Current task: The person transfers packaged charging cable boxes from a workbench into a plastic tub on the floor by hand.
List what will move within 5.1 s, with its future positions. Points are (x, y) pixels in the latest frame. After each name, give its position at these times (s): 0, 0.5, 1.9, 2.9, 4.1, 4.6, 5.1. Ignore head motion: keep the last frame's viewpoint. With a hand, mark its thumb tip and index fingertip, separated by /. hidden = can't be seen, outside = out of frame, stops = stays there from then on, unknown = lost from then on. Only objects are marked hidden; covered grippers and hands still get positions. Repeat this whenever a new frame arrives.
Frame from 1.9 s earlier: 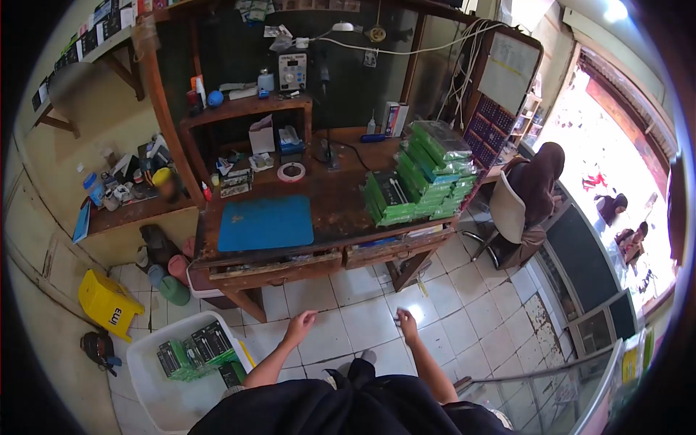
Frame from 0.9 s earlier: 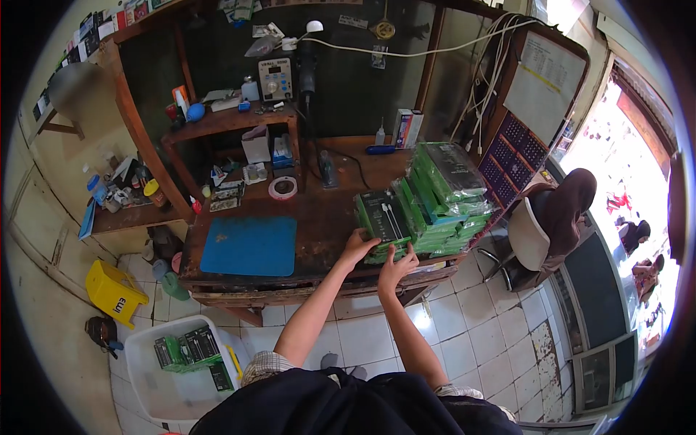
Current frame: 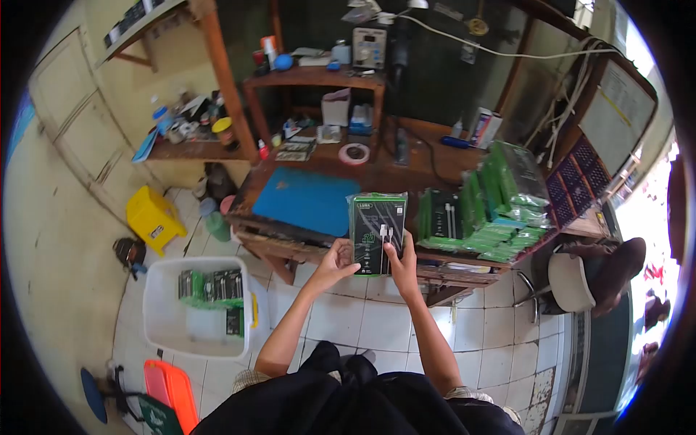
green and black charging cable box: (378, 234) (258, 285) (141, 290) (187, 290) stops
left hand: (356, 266)/(353, 245) (236, 311)/(229, 294) (129, 307)/(133, 301) (182, 303)/(183, 299) (156, 355)/(156, 347) (198, 369)/(201, 364) (252, 361)/(255, 357)
right hand: (384, 245)/(395, 229) (252, 297)/(260, 291) (140, 304)/(146, 299) (188, 303)/(192, 303) (222, 403)/(225, 403) outside (328, 419)/(331, 419)

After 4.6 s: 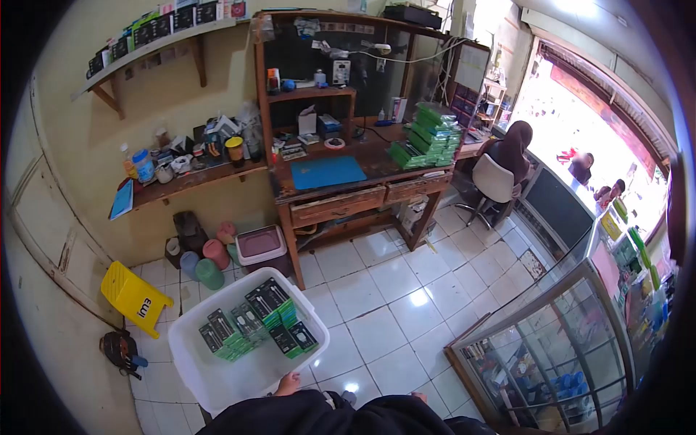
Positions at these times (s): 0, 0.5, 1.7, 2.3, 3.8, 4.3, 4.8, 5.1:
green and black charging cable box: (405, 150) (405, 150) (403, 155) (405, 159) (275, 341) (211, 358) (195, 351) (203, 341)
left hand: (300, 379)/(298, 373) (340, 332)/(338, 329) (408, 156)/(401, 153) (402, 130)/(386, 123) (309, 345)/(283, 359) (233, 372)/(209, 375) (205, 371)/(190, 365) (209, 358)/(200, 353)
right hand: (409, 394)/(409, 394) (430, 326)/(430, 327) (420, 159)/(418, 166) (426, 167)/(422, 166) (290, 328)/(283, 327) (221, 350)/(220, 347) (208, 356)/(208, 345) (214, 349)/(214, 340)

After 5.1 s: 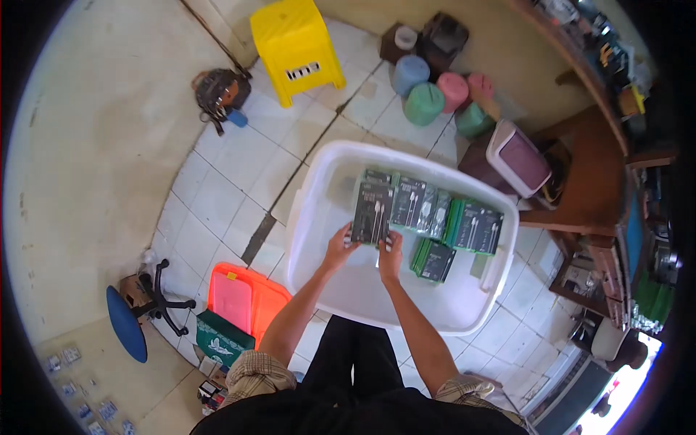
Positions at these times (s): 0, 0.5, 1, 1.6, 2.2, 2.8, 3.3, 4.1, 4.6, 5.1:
green and black charging cable box: (372, 213) (373, 193) stops
green and black charging cable box: (640, 288) (640, 288) (640, 288) (640, 288) (640, 288) (640, 288) (640, 288) (644, 311) (642, 309) (615, 363)
left hand: (360, 243)/(351, 222) (361, 218)/(356, 198) (354, 253)/(345, 224) (360, 348)/(352, 326) (463, 357)/(462, 343) (546, 329)/(546, 320) (635, 314)/(637, 306) unknown
right hand: (380, 243)/(391, 231) (370, 224)/(382, 210) (390, 265)/(406, 247) (456, 391)/(457, 388) (483, 395)/(480, 393) (555, 364)/(554, 361) (631, 320)/(630, 314) (635, 325)/(635, 320) (633, 322)/(633, 315) (621, 357)/(629, 332)

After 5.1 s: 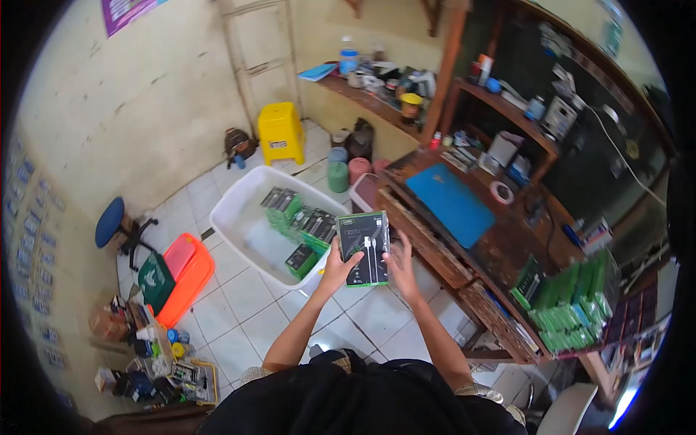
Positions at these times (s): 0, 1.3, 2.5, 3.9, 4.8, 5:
green and black charging cable box: (363, 249) (233, 189) (274, 196) stops
left hand: (362, 253)/(349, 235) (216, 196)/(217, 189) (262, 199)/(263, 191) (333, 292)/(338, 292) (525, 276)/(524, 262) (520, 274)/(516, 258)
right hand: (385, 255)/(400, 233) (230, 197)/(241, 190) (266, 200)/(273, 195) (360, 385)/(364, 385) (528, 287)/(542, 283) (525, 286)/(539, 280)

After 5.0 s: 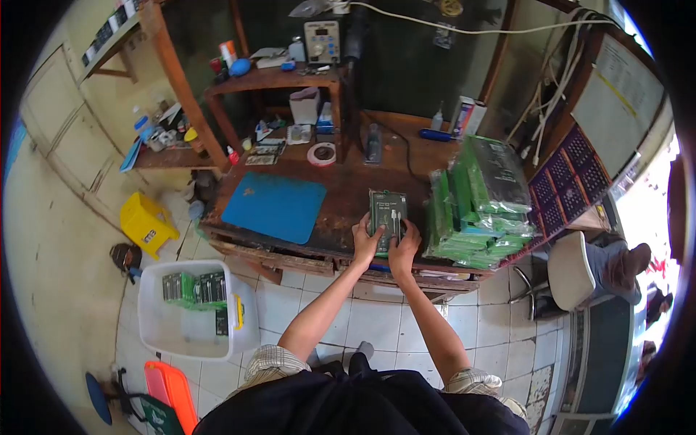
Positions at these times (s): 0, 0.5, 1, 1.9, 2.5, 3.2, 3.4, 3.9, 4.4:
green and black charging cable box: (387, 222) (278, 278) (166, 343) (121, 317) (140, 295) (166, 286) stops
left hand: (381, 228)/(367, 214) (265, 290)/(254, 273) (163, 357)/(161, 347) (115, 325)/(121, 326) (135, 307)/(134, 301) (163, 296)/(161, 289) (162, 284)/(159, 279) (164, 283)/(161, 275) (133, 297)/(128, 285)
right hand: (395, 237)/(407, 221) (285, 277)/(299, 247) (158, 342)/(156, 323) (124, 321)/(126, 309) (140, 306)/(143, 297) (168, 290)/(169, 283) (177, 287)/(182, 278) (175, 285)/(181, 277) (149, 299)/(151, 291)

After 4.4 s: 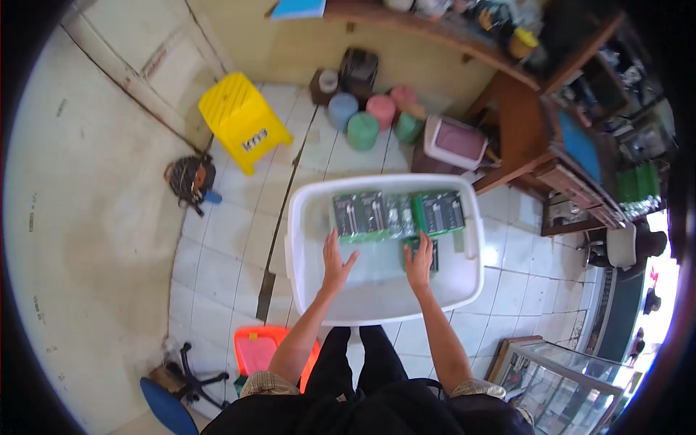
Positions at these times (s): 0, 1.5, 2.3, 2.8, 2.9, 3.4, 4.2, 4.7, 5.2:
plastic-wrapped green and black cable box: (650, 179) (650, 179) (650, 179) (650, 178) (651, 179) (654, 174) (615, 211) (575, 272) (512, 304)
left hand: (357, 252)/(335, 229) (499, 289)/(499, 284) (637, 223)/(638, 217) (656, 199)/(658, 184) (657, 198)/(660, 183) (663, 191)/(667, 177) (634, 224)/(630, 217) (601, 290)/(590, 290) (536, 333)/(518, 344)
right hand: (408, 247)/(423, 232) (529, 328)/(528, 329) (650, 238)/(651, 235) (661, 201)/(662, 198) (663, 201)/(665, 198) unknown

